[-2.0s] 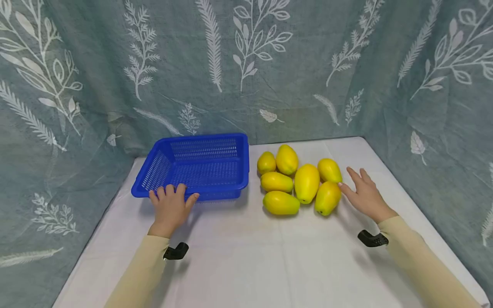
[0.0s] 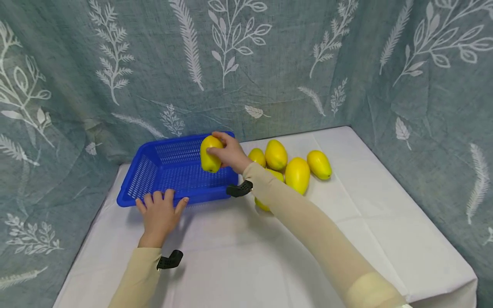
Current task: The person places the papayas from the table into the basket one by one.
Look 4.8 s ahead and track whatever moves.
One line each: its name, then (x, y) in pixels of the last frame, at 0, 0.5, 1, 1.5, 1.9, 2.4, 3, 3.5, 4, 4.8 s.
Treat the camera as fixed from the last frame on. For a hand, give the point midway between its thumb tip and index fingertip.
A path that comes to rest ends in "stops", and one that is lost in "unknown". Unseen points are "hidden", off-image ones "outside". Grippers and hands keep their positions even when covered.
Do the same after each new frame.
yellow papaya: (211, 154) (197, 174) (187, 185) stops
yellow papaya: (319, 165) (319, 165) (319, 165) (319, 165) (319, 165) (314, 165) (311, 152) (236, 142) (192, 173) (163, 190)
right hand: (203, 141) (189, 164) (193, 169) (256, 135) (309, 141) (307, 155) (302, 139) (240, 128) (195, 159) (227, 140)

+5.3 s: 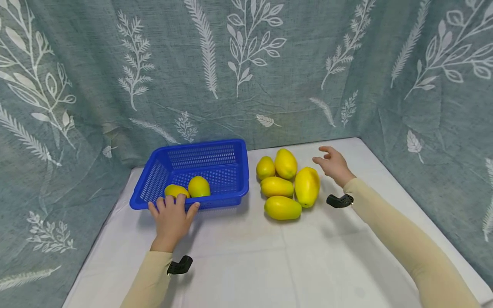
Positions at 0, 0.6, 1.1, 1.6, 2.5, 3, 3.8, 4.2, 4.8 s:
large yellow papaya: (307, 187) (305, 187) (307, 186) (289, 154) (216, 174) (214, 181) stops
right hand: (304, 153) (294, 173) (300, 171) (282, 140) (212, 160) (210, 168) (299, 141) (288, 151) (277, 156)

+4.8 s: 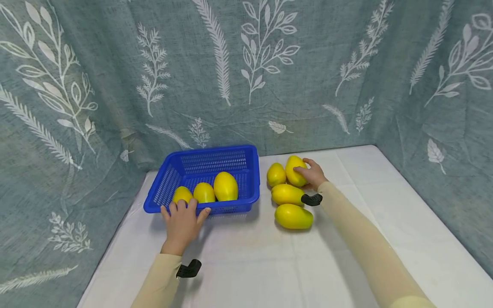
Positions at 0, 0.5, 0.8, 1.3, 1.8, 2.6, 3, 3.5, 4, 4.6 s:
yellow papaya: (296, 171) (303, 168) (287, 148) (243, 163) (241, 177) stops
right hand: (288, 163) (296, 158) (281, 142) (237, 154) (232, 162) (288, 146) (302, 151) (283, 158) (269, 167) (271, 165)

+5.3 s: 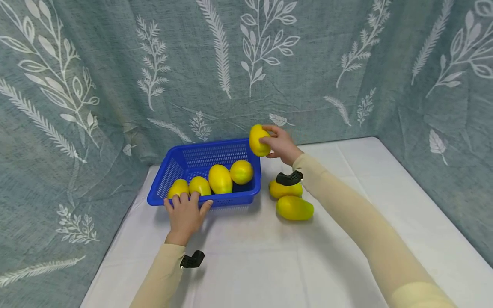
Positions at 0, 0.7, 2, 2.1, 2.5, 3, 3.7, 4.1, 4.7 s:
yellow papaya: (260, 140) (224, 177) (230, 183) stops
yellow papaya: (285, 189) (285, 189) (285, 189) (285, 189) (285, 189) (284, 190) (284, 179) (282, 154) (264, 151)
right hand: (251, 135) (216, 164) (307, 153) (304, 153) (283, 161) (269, 180) (269, 167) (269, 143) (254, 139)

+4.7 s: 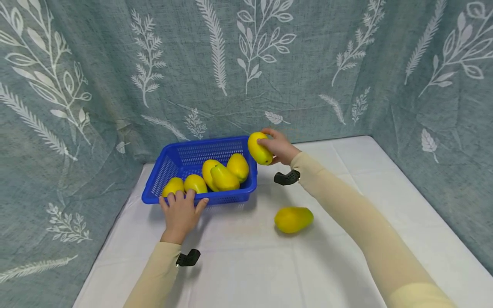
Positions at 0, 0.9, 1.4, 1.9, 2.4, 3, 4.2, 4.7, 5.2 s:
yellow papaya: (260, 148) (223, 151) stops
yellow papaya with green tip: (293, 220) (293, 220) (293, 220) (293, 220) (295, 224) (292, 219) (248, 160) (230, 165) (220, 166)
right hand: (250, 137) (228, 148) (249, 148) (273, 181) (273, 208) (271, 201) (238, 145) (225, 148) (235, 150)

